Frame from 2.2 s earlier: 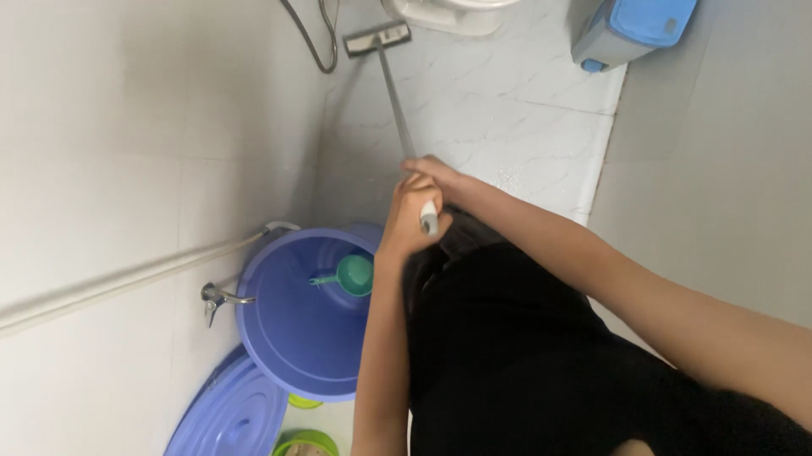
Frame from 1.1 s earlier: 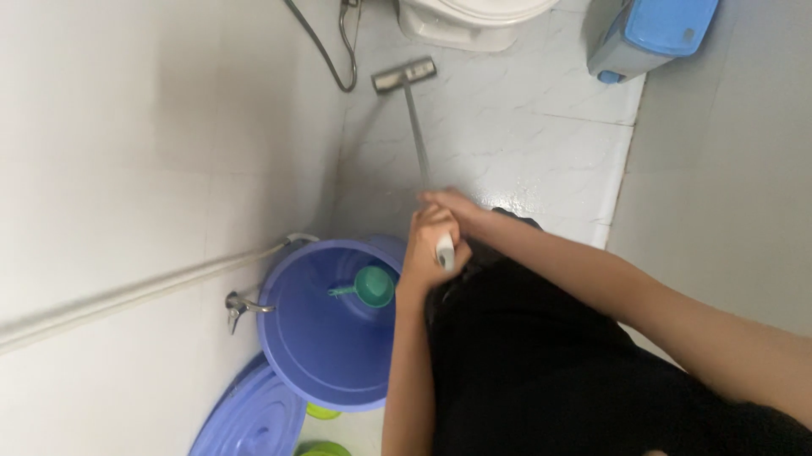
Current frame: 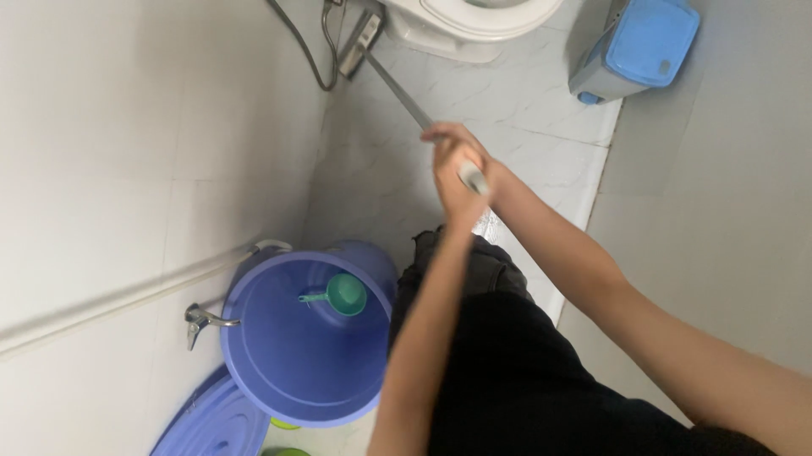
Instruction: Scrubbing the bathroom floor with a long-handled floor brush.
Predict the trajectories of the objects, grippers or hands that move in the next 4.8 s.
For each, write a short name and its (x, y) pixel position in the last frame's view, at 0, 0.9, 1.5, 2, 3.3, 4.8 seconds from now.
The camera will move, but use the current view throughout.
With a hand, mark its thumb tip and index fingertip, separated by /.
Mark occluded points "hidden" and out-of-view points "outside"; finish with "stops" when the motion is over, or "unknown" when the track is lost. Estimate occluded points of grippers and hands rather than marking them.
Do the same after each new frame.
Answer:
long-handled gray floor brush: (412, 106) (473, 101) (470, 74) (463, 105) (472, 129) (462, 92)
left hand: (485, 164)/(474, 166) (577, 176)/(581, 162) (565, 143)/(570, 124) (538, 184)/(548, 173) (540, 219)/(560, 207) (579, 149)/(560, 155)
right hand: (450, 161)/(432, 134) (506, 130)/(496, 109) (510, 107)/(497, 91) (505, 155)/(487, 126) (522, 194)/(522, 192) (516, 125)/(501, 107)

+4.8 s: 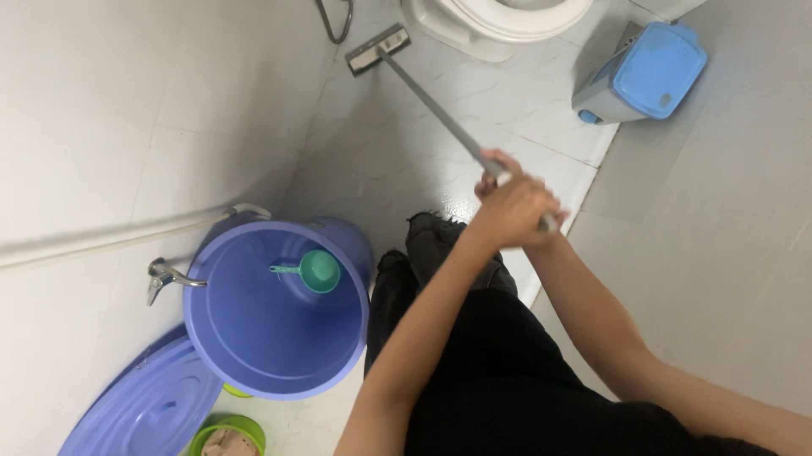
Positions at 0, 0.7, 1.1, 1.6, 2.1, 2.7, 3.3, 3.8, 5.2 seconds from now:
long-handled gray floor brush: (457, 130) (461, 136) (433, 58) (418, 126) (449, 134) (431, 105) (424, 100) (403, 183) (390, 166)
left hand: (561, 215)/(541, 215) (532, 238)/(534, 233) (509, 141)/(496, 139) (473, 243)/(482, 239) (511, 240)/(537, 234) (495, 203)/(492, 207) (489, 211)/(487, 210) (448, 320)/(435, 312) (468, 255)/(451, 253)
right hand: (504, 175)/(493, 153) (490, 180)/(486, 155) (475, 122)/(460, 101) (436, 161)/(435, 162) (468, 181)/(464, 165) (452, 148)/(447, 132) (442, 132)/(437, 144) (407, 214)/(398, 224) (406, 175)/(397, 185)

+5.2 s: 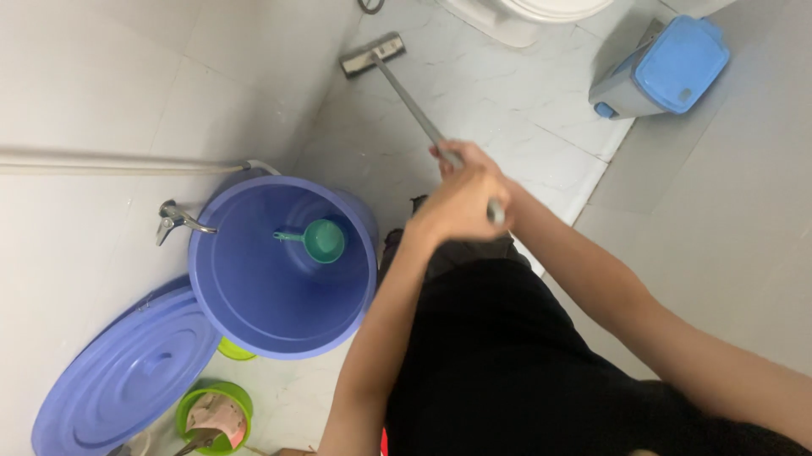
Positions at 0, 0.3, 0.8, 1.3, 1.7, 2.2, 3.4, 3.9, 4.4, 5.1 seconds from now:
long-handled gray floor brush: (429, 127) (419, 161) (417, 134) (410, 133) (386, 189) (415, 122) (435, 189) (418, 304) (426, 268) (411, 222)
left hand: (503, 215)/(487, 212) (479, 272)/(462, 273) (456, 258)/(449, 259) (447, 250)/(435, 253) (415, 319)/(405, 324) (449, 236)/(439, 239) (509, 311)/(499, 309) (495, 443)/(486, 449) (522, 394)/(524, 385) (479, 347)/(472, 352)
right hand: (439, 142)/(428, 151) (424, 194)/(414, 205) (425, 175)/(415, 184) (412, 175)/(410, 183) (382, 237)/(384, 253) (417, 160)/(413, 167) (444, 217)/(442, 228) (427, 325)/(426, 334) (450, 301)/(458, 298) (424, 268)/(430, 265)

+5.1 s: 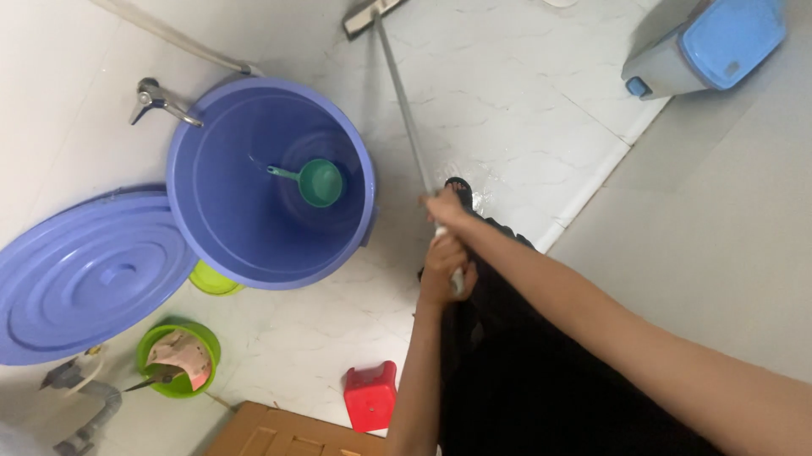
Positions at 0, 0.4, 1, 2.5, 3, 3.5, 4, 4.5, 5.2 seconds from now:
long-handled gray floor brush: (412, 136) (447, 55) (385, 183) (407, 188) (464, 92) (413, 164) (435, 150) (485, 62) (395, 209)
left hand: (469, 264)/(461, 267) (472, 172)/(463, 176) (446, 310)/(437, 316) (483, 318)/(475, 324) (513, 214)/(513, 210) (470, 314)/(466, 315) (538, 295)/(544, 285) (510, 194)/(517, 191) (454, 354)/(456, 357)
right hand: (420, 199)/(427, 200) (440, 111)/(439, 121) (395, 238)/(401, 253) (423, 244)/(428, 256) (465, 140)/(467, 148) (423, 232)/(435, 243) (464, 211)/(472, 220) (483, 106)/(485, 115) (407, 265)/(417, 269)

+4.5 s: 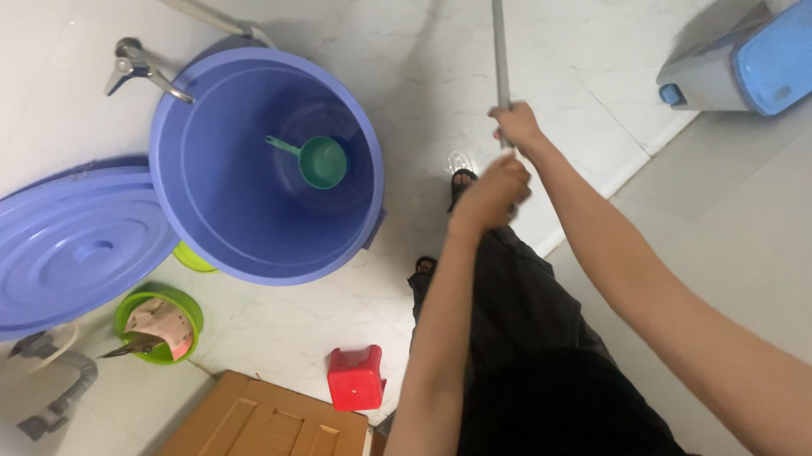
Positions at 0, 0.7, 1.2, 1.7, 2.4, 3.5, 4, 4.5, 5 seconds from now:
long-handled gray floor brush: (501, 66) (390, 214) (435, 246) (453, 130) (390, 271) (419, 207) (453, 78) (395, 234) (358, 347)
left hand: (511, 212)/(518, 211) (435, 372)/(437, 375) (476, 429)/(468, 429) (495, 268)/(489, 270) (443, 433)/(424, 450) (437, 365)/(419, 374) (476, 184)/(463, 194) (362, 384)/(361, 382) outside
right hand: (494, 110)/(495, 119) (397, 269)/(407, 273) (429, 285)/(430, 292) (444, 168)/(449, 171) (386, 308)/(385, 312) (397, 250)/(394, 250) (436, 114)/(436, 121) (365, 260)/(377, 259) (329, 358)/(331, 356)

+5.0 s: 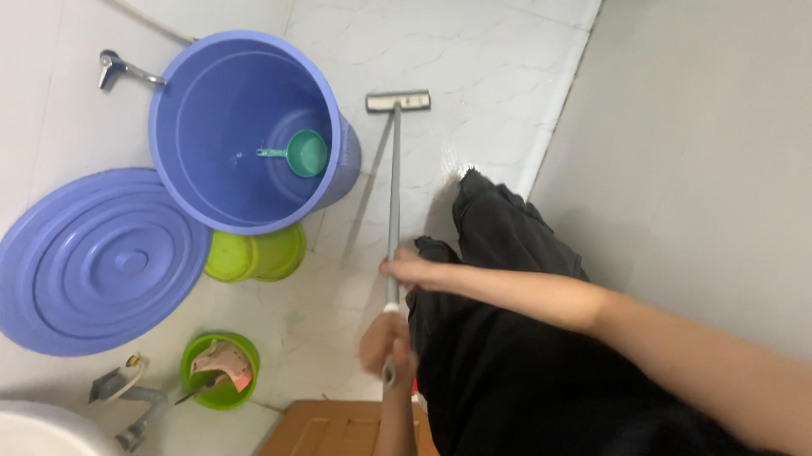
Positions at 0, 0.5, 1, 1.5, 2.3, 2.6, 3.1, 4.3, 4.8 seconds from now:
long-handled gray floor brush: (395, 225) (392, 80) (385, 219) (381, 89) (399, 184) (407, 202) (519, 87) (513, 107) (528, 92)
left hand: (396, 329)/(402, 331) (395, 144)/(390, 156) (384, 311)/(388, 309) (385, 147)/(389, 164) (381, 271)/(375, 282) (368, 284)/(367, 299) (509, 174)/(496, 180) (500, 203)/(488, 209) (524, 177)/(501, 179)
right hand: (379, 268)/(382, 271) (428, 194)/(435, 181) (369, 292)/(376, 280) (436, 205)/(431, 153) (383, 233)/(375, 216) (387, 248)/(377, 238) (499, 146)/(489, 132) (476, 166)/(472, 158) (489, 135)/(488, 126)

